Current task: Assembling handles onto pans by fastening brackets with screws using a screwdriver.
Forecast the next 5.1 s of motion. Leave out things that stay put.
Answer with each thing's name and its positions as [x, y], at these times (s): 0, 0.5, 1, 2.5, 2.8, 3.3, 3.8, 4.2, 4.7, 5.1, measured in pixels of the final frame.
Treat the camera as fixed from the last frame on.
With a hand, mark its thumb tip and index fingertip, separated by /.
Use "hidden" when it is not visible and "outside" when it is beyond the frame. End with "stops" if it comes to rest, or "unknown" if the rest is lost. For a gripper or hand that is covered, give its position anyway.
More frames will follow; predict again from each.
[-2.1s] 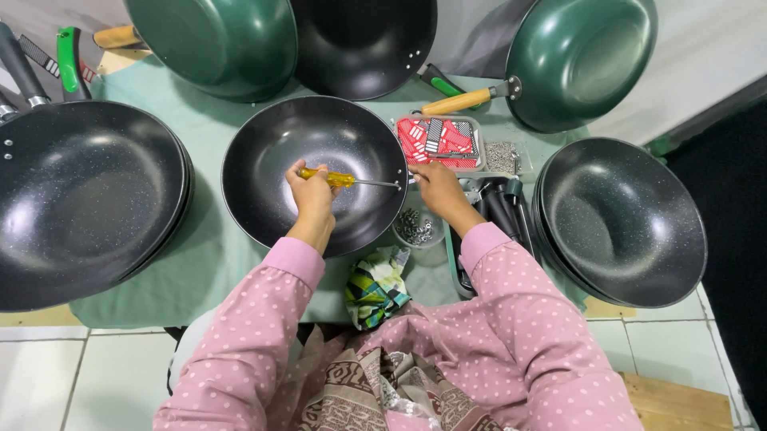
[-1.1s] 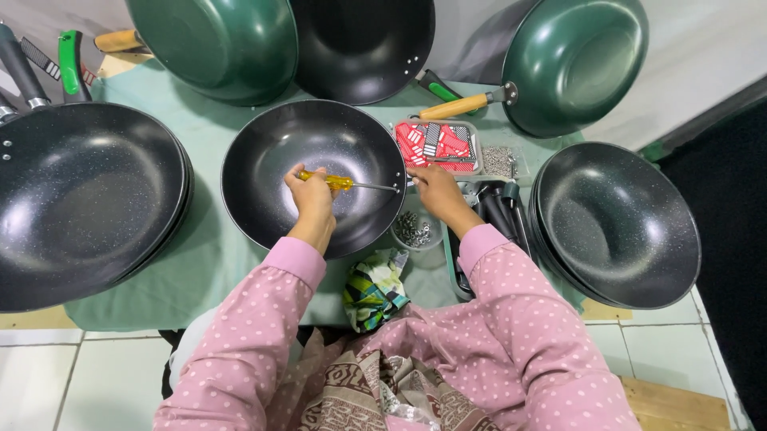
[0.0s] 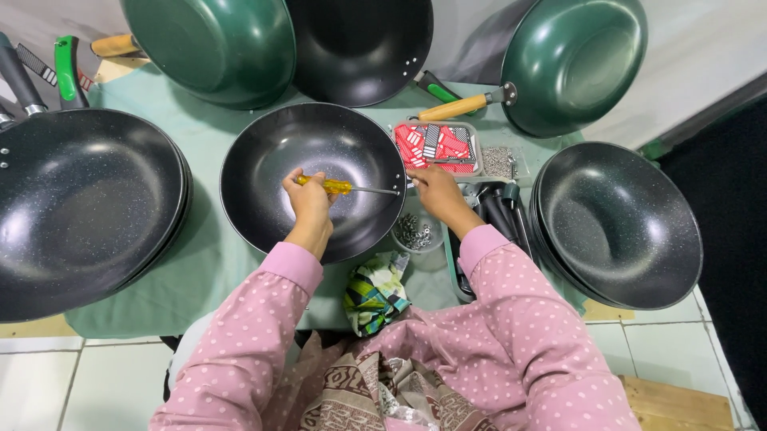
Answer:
right hand: [415, 181]/[406, 173] [416, 181]/[406, 174] [416, 181]/[406, 173] [427, 189]/[421, 168] [427, 189]/[422, 168] [428, 193]/[425, 173] stops

